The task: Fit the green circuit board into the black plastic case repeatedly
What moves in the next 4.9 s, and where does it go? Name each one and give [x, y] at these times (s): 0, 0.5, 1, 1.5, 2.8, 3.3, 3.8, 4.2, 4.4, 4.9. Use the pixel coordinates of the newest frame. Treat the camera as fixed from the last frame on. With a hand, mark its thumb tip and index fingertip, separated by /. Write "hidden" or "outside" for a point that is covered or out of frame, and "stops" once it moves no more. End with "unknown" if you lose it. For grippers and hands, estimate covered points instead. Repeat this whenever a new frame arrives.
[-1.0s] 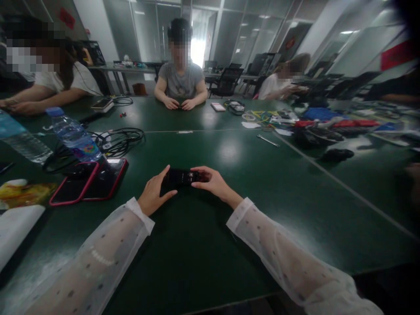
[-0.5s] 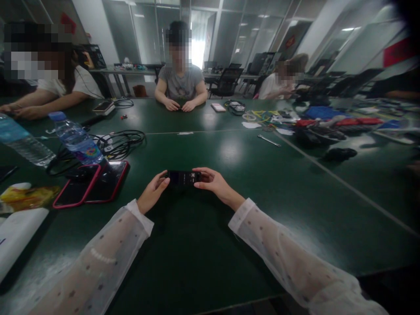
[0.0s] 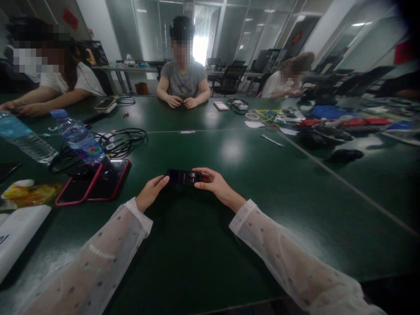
black plastic case: [184, 178] [182, 174] [186, 173] [185, 173] [229, 152] [221, 156] [219, 159] stops
left hand: [168, 176]/[173, 176] [167, 163]/[176, 167] [172, 163]/[182, 167] [171, 165]/[183, 169] [173, 169]/[181, 168] [172, 168]/[181, 168] [173, 169]/[182, 168] [172, 168]/[180, 167] stops
right hand: [197, 185]/[194, 170] [194, 183]/[192, 168] [188, 183]/[191, 167] [189, 182]/[190, 167] [229, 158]/[237, 152] [221, 162]/[228, 154] [219, 164]/[226, 157] stops

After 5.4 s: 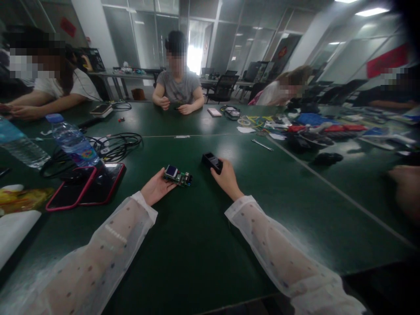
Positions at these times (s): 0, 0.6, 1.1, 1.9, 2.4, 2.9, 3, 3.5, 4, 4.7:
black plastic case: [212, 163] [200, 163] [184, 170] [181, 177] [178, 175] [179, 174] [181, 174] [182, 176] [181, 175] [223, 154]
right hand: [212, 169]/[218, 159] [204, 169]/[208, 158] [189, 179]/[190, 164] [183, 186]/[184, 169] [187, 183]/[189, 169] [189, 179]/[190, 169] [188, 180]/[189, 170] [186, 184]/[187, 171] [186, 184]/[188, 171] [223, 160]/[231, 155]

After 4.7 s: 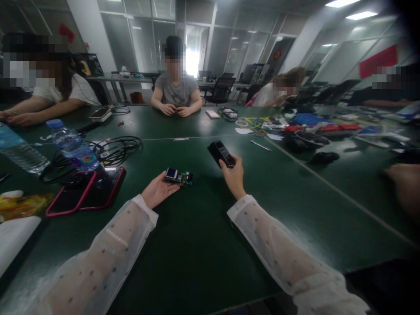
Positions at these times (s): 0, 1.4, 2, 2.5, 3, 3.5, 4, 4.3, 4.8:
black plastic case: [222, 155] [217, 162] [216, 162] [193, 167] [184, 173] [182, 178] stops
right hand: [222, 161]/[230, 156] [215, 167]/[224, 160] [217, 168]/[223, 161] [197, 175]/[201, 161] [188, 182]/[190, 167] [186, 188]/[186, 172] stops

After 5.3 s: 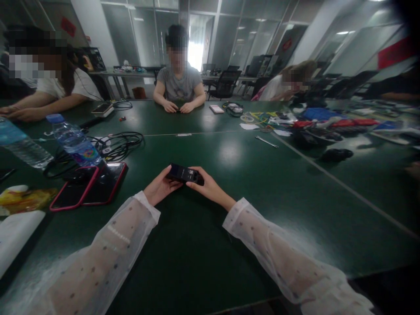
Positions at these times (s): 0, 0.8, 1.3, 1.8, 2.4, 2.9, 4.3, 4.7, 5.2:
black plastic case: [185, 174] [185, 176] [185, 175] [185, 172] [217, 153] [221, 158] [187, 169] [185, 175] [186, 176]
right hand: [188, 185]/[188, 171] [188, 185]/[188, 171] [188, 184]/[188, 170] [191, 180]/[192, 169] [220, 160]/[226, 153] [221, 161]/[229, 158] [195, 177]/[197, 162] [192, 183]/[192, 169] [190, 186]/[191, 170]

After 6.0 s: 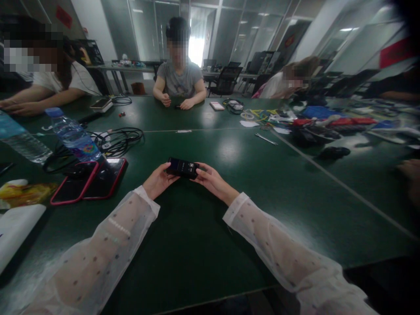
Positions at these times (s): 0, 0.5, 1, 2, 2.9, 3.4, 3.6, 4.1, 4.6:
black plastic case: [183, 168] [183, 167] [183, 168] [182, 169] [181, 170] [181, 171] [183, 171] [188, 167] [214, 152]
right hand: [197, 171]/[195, 164] [197, 170]/[195, 165] [197, 171]/[195, 165] [196, 172]/[194, 166] [196, 170]/[194, 166] [194, 170]/[192, 167] [187, 184]/[189, 163] [191, 176]/[193, 161] [214, 160]/[222, 151]

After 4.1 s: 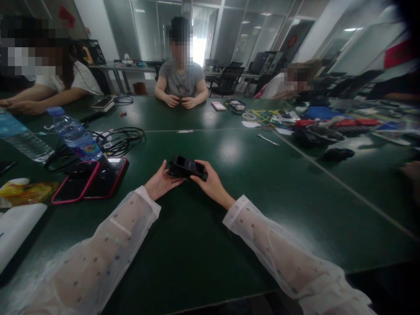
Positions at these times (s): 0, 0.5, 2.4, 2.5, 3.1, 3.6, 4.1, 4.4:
black plastic case: [189, 168] [215, 154] [211, 158] [211, 156] [186, 172] [186, 177] stops
left hand: [169, 163]/[181, 166] [171, 164]/[174, 161] [180, 178]/[177, 168] [180, 178]/[177, 167] [181, 179]/[172, 162] [175, 168]/[175, 162] [175, 168]/[177, 167] [174, 166]/[177, 166]
right hand: [192, 177]/[194, 163] [216, 161]/[223, 152] [213, 165]/[218, 155] [212, 163]/[218, 152] [192, 180]/[194, 165] [193, 184]/[191, 170] [193, 179]/[191, 170] [194, 178]/[192, 170]

